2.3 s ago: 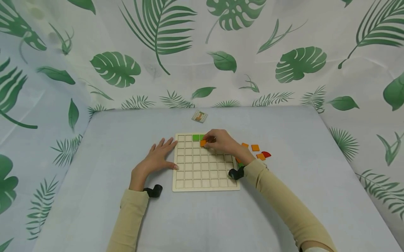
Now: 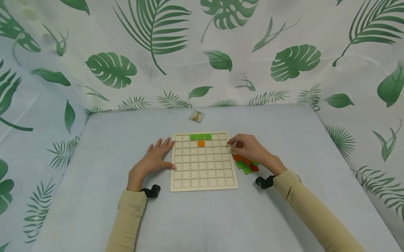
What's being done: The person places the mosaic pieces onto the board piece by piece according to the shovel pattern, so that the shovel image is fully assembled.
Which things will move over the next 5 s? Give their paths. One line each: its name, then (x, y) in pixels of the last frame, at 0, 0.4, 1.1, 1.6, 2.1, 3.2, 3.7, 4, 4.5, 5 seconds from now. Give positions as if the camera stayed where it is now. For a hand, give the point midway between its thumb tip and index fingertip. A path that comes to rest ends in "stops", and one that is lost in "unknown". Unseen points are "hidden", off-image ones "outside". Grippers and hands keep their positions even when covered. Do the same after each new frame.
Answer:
orange square tile: hidden hidden (241, 152) (242, 152) (242, 150) (230, 148) (224, 147) (219, 147) (213, 148) (208, 149)
right hand: (236, 147) (243, 149) (247, 152) (248, 152) (248, 148) (237, 148) (231, 147) (226, 147) (220, 147) (215, 148)

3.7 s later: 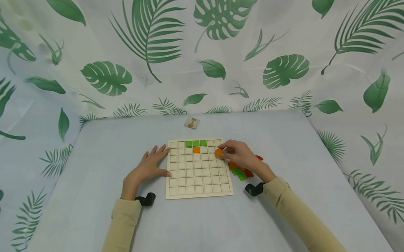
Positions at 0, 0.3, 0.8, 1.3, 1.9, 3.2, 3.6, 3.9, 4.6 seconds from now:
orange square tile: (218, 153) (214, 152) (208, 153) (203, 155) (198, 156) stops
right hand: (226, 152) (221, 152) (215, 153) (210, 154) (205, 155) (205, 156) (209, 155) (214, 154) (226, 150)

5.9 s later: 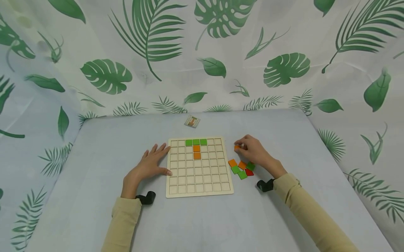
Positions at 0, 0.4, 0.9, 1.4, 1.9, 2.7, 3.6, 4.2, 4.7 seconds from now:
orange square tile: (237, 148) (238, 148) (236, 149) (233, 148) (230, 148) (220, 150) (206, 158) (199, 161) (197, 163)
right hand: (242, 147) (242, 148) (241, 147) (240, 148) (238, 148) (228, 150) (214, 157) (206, 161) (205, 162)

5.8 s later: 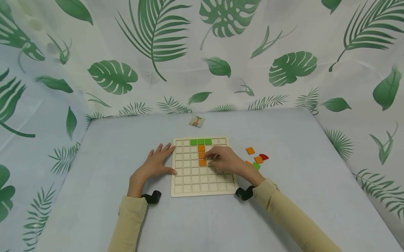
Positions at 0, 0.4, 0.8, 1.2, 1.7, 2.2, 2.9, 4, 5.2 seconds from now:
orange square tile: (237, 163) (237, 163) (237, 163) (237, 163) (237, 163) (238, 162) (239, 161) (218, 162) (203, 170)
right hand: (214, 160) (224, 157) (237, 155) (247, 153) (244, 160) (245, 162) (245, 159) (226, 162) (210, 170)

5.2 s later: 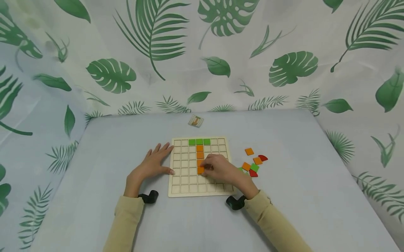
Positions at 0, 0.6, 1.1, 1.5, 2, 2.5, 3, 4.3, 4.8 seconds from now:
right hand: (208, 170) (208, 171) (210, 170) (214, 164) (229, 153) (247, 146) (255, 149) stops

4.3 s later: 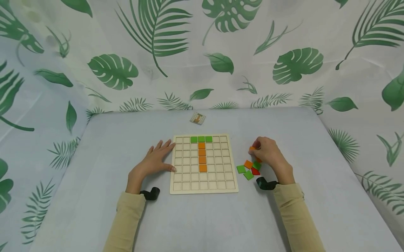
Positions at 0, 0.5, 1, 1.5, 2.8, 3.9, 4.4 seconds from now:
orange square tile: (252, 150) (251, 150) (241, 151) (232, 154) (214, 166) (211, 168) (211, 168)
right hand: (258, 150) (257, 148) (248, 150) (240, 154) (221, 166) (219, 168) (216, 168)

